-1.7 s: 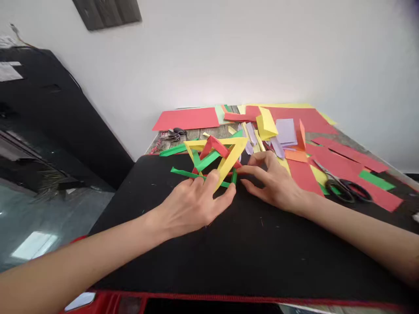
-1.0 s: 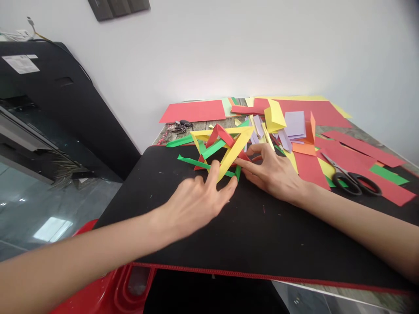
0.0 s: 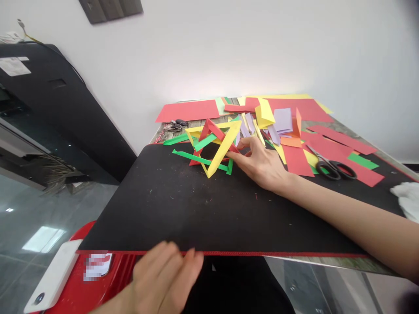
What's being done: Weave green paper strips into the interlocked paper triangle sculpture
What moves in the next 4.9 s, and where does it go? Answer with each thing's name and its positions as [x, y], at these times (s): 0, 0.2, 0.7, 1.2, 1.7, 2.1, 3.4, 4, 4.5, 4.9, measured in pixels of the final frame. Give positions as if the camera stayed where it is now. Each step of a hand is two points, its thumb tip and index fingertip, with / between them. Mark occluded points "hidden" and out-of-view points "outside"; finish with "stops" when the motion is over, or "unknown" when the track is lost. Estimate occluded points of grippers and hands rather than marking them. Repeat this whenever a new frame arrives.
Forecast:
interlocked paper triangle sculpture: [211, 147] [211, 149] [210, 149] [209, 145] [208, 142] [207, 138] stops
right hand: [238, 158]/[228, 154] [236, 160]/[227, 156] [234, 161]/[225, 158] [234, 160]/[224, 156] [236, 155]/[221, 153] [233, 151]/[230, 135] [220, 154]/[223, 150] [222, 155]/[223, 151] stops

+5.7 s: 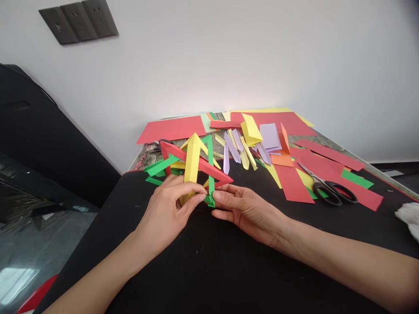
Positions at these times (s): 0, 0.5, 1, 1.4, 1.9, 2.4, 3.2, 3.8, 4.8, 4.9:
interlocked paper triangle sculpture: [191, 168] [191, 168] [192, 169] [192, 169] [193, 169] [195, 170] [195, 171] [196, 173] stops
left hand: [202, 194]/[206, 197] [203, 194]/[205, 198] [203, 194]/[204, 199] [201, 195]/[202, 199] [195, 199]/[203, 177] [201, 196]/[206, 189] [200, 196]/[211, 188] [200, 199]/[205, 207] [189, 204]/[201, 199] [179, 206]/[190, 198]
right hand: [211, 193]/[216, 192] [210, 195]/[214, 191] [207, 196]/[212, 192] stops

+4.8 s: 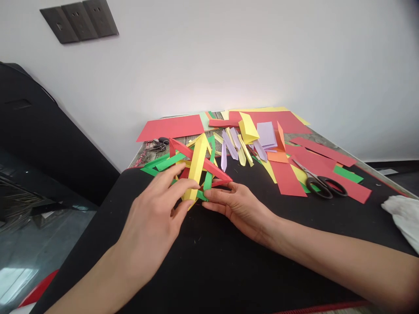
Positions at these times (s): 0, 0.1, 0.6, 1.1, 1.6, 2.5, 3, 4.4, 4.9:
left hand: [186, 196]/[198, 191] [177, 196]/[188, 189] [172, 189]/[182, 185] [173, 193]/[184, 187] [171, 189]/[185, 182] [167, 189]/[186, 181] [168, 190]/[187, 185] [163, 182]/[185, 181] [164, 184]/[184, 182]

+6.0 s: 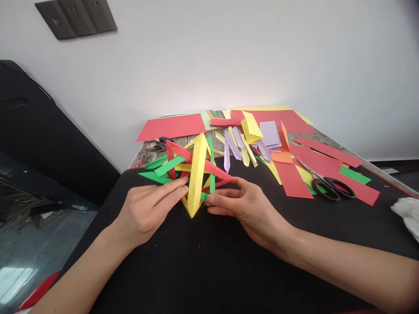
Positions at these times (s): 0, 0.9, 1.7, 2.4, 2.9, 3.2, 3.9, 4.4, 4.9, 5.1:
interlocked paper triangle sculpture: [194, 173] [188, 171] [189, 165] stops
left hand: [173, 198]/[190, 190] [164, 178]/[158, 166] [155, 188]/[168, 167] [154, 187]/[167, 165] [155, 192]/[168, 168] [154, 194]/[168, 173] [164, 197]/[169, 179] [165, 192]/[167, 177] [160, 188]/[166, 174] [159, 188]/[165, 175]
right hand: [204, 195]/[213, 184] [209, 190]/[219, 166] [222, 175]/[222, 152] [224, 166]/[223, 143] [225, 164]/[222, 141] [226, 165]/[223, 143] [227, 165]/[222, 141] [226, 168]/[224, 140] [227, 173]/[226, 164] [227, 175]/[226, 165]

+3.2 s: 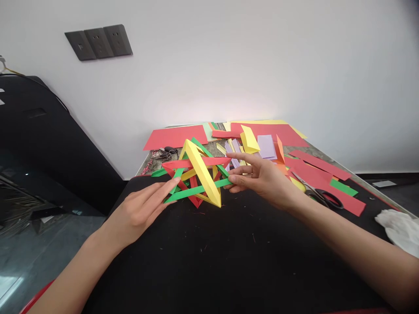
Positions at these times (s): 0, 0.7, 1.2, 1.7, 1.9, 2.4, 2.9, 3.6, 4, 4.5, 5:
interlocked paper triangle sculpture: [196, 174] [196, 175] [196, 174] [195, 173] [196, 173] [194, 173] [193, 173] [192, 174] [195, 177] [200, 179] [206, 181]
left hand: [164, 200]/[179, 181] [174, 202]/[179, 187] [175, 198]/[178, 185] [171, 194]/[177, 183] [170, 194]/[177, 184] [168, 195]/[176, 185] [165, 194]/[173, 185] [163, 192]/[171, 184] [162, 189]/[171, 183] [168, 191]/[177, 181] [175, 200]/[156, 171]
right hand: [228, 176]/[225, 155] [228, 176]/[224, 154] [228, 178]/[225, 154] [228, 183]/[227, 174] [228, 184]/[227, 176] [228, 184]/[226, 176] [227, 186]/[228, 178] [224, 189]/[229, 185] [223, 191]/[227, 191] [227, 191]/[227, 193] [229, 190]/[230, 192]

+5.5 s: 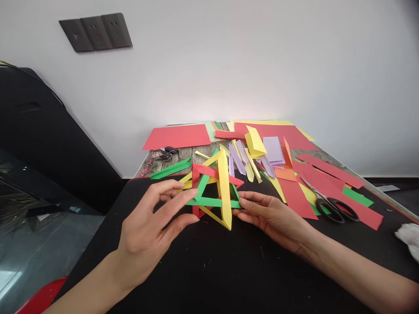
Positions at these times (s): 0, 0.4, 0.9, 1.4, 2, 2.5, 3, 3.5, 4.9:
interlocked paper triangle sculpture: [212, 188] [209, 187] [204, 187] [208, 186] [207, 187] [204, 186] [210, 183] [211, 182] [202, 180]
left hand: [191, 214]/[197, 194] [182, 220]/[191, 214] [168, 250]/[198, 239] [187, 218]/[198, 203] [180, 213]/[172, 183] [176, 212]/[178, 193] [178, 206]/[203, 191] [184, 199]/[201, 186] [186, 199]/[182, 174]
right hand: [237, 199]/[236, 196] [239, 201]/[235, 195] [238, 201]/[232, 196] [236, 198]/[231, 195] [234, 197]/[229, 195] [232, 196]/[228, 194] [236, 195]/[230, 189] [241, 193]/[233, 190] [234, 179]/[233, 180]

